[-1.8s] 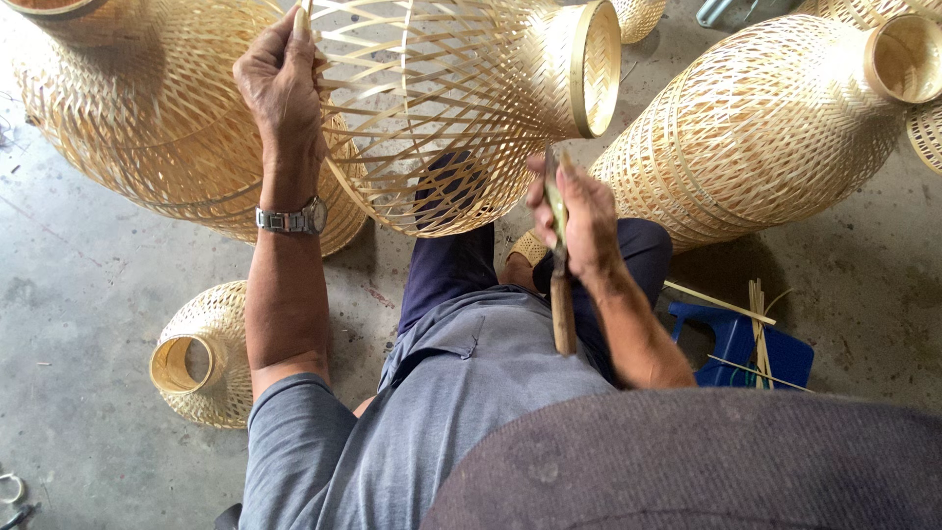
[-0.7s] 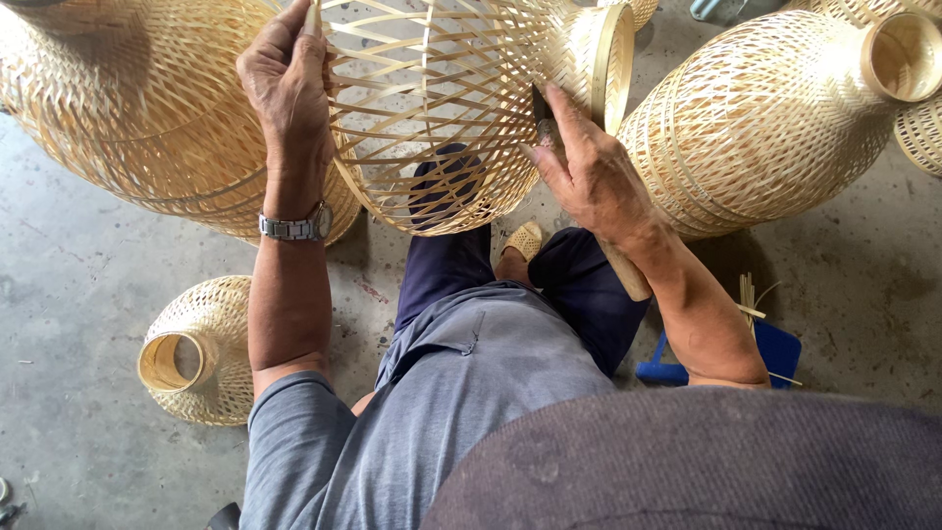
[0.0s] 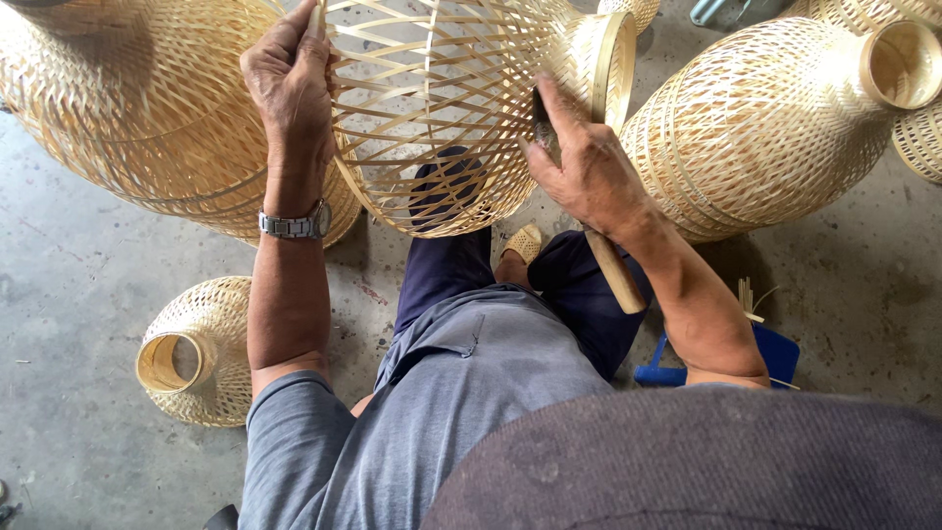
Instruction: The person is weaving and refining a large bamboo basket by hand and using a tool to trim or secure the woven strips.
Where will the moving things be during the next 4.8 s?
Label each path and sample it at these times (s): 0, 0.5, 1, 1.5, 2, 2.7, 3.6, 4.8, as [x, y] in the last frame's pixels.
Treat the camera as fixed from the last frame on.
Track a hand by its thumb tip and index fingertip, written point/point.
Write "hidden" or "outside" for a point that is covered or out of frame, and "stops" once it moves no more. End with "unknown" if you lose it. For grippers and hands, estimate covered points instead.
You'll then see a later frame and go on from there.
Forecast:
knife with wooden handle: [580, 203] [615, 219] [616, 219] [582, 202] [577, 195] [575, 186] [575, 195] [545, 236]
left hand: [320, 21]/outside [326, 12]/outside [325, 10]/outside [325, 10]/[345, 10] [328, 10]/[344, 1] [327, 9]/outside [324, 8]/outside [315, 8]/outside
right hand: [532, 146]/[548, 77] [548, 150]/[536, 93] [544, 155]/[537, 96] [526, 164]/[543, 92] [525, 166]/[542, 84] [521, 160]/[531, 78] [525, 166]/[541, 88] [481, 225]/[461, 185]

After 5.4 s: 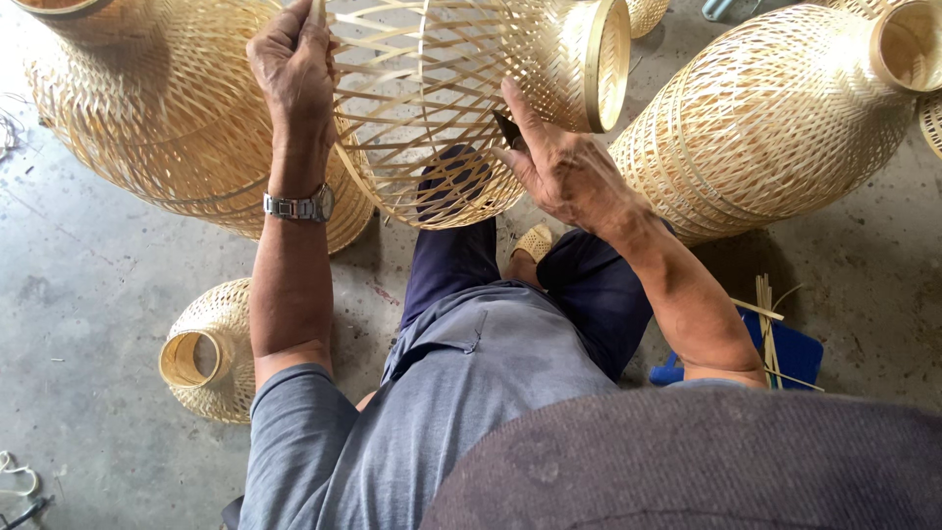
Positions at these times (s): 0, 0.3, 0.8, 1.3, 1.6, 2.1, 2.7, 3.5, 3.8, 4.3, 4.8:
woven bamboo bell-shaped basket: [468, 77] [471, 77] [476, 80] [470, 76] [473, 73] [475, 75] [476, 77] [453, 74] [456, 75] [537, 88] [564, 112]
knife with wooden handle: [562, 188] [560, 184] [548, 204] [541, 199] [536, 196] [533, 196] [529, 218] [625, 213] [613, 138] [685, 129] [711, 140]
left hand: [317, 12]/outside [322, 8]/outside [328, 13]/outside [322, 8]/[337, 5] outside/[340, 26] [324, 1]/[340, 37] [327, 5]/[347, 39] [291, 16]/[311, 34] [289, 12]/[311, 35] [365, 42]/[377, 40] [523, 142]/[524, 126]
right hand: [503, 158]/[514, 80] [502, 158]/[504, 83] [499, 172]/[491, 126] [448, 254]/[417, 222] [481, 175]/[492, 99] [491, 165]/[469, 114] [474, 180]/[446, 144] [599, 160]/[604, 166] [547, 114]/[576, 106] [593, 92]/[631, 87] [607, 102]/[644, 105]

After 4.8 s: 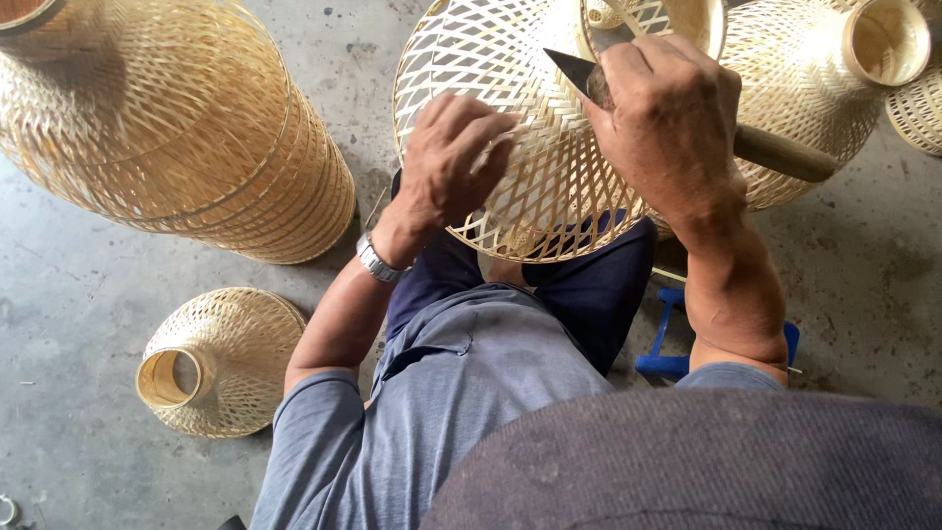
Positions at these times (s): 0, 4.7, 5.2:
knife with wooden handle: [689, 127] [597, 137] [596, 143]
right hand: [585, 91]/[621, 94] [513, 76]/[564, 1] [505, 68]/[528, 3]

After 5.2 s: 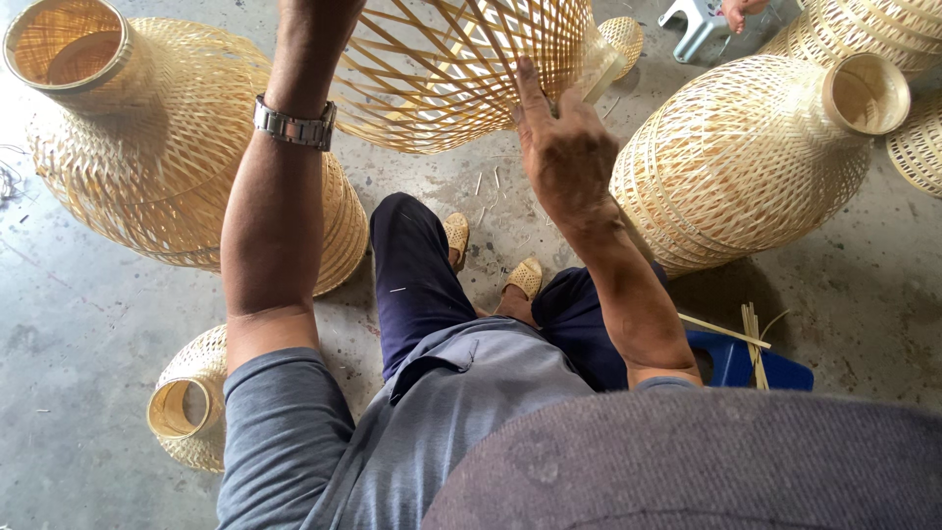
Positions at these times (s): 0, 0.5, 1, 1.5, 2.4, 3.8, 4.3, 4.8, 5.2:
woven bamboo bell-shaped basket: hidden hidden [472, 28] [452, 31] [513, 75] hidden [551, 115] [558, 130] [567, 132]
knife with wooden handle: [592, 180] [542, 186] [533, 185] [639, 134] [651, 54] hidden hidden hidden [708, 112]
right hand: [508, 116]/[527, 62] [527, 108]/[542, 62] [513, 112]/[543, 61] [614, 73]/[632, 53] [623, 49]/[632, 63] unknown

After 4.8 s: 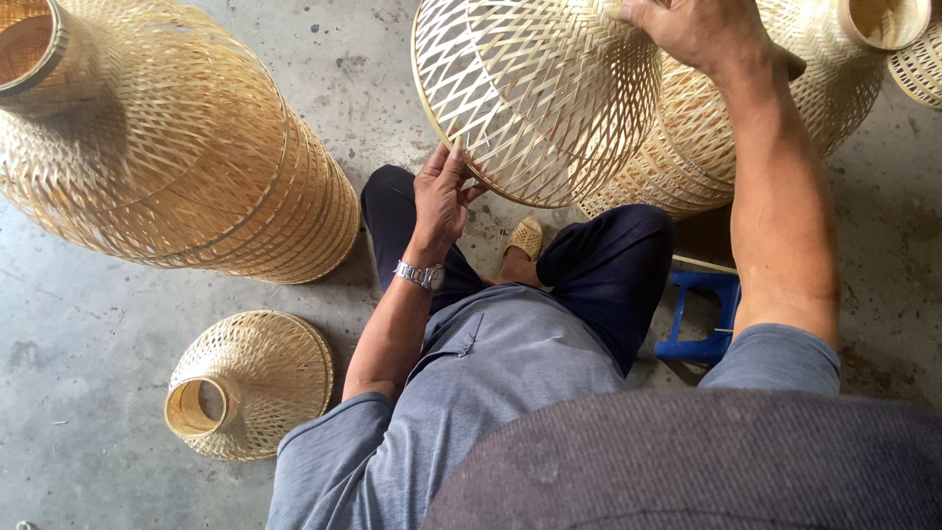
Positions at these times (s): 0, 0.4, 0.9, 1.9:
woven bamboo bell-shaped basket: [540, 77] [550, 78] [552, 108] [539, 82]
knife with wooden handle: hidden [707, 39] [705, 97] [682, 121]
left hand: [457, 152]/[465, 136] [436, 149]/[452, 133] [406, 131]/[411, 118] [399, 119]/[392, 94]

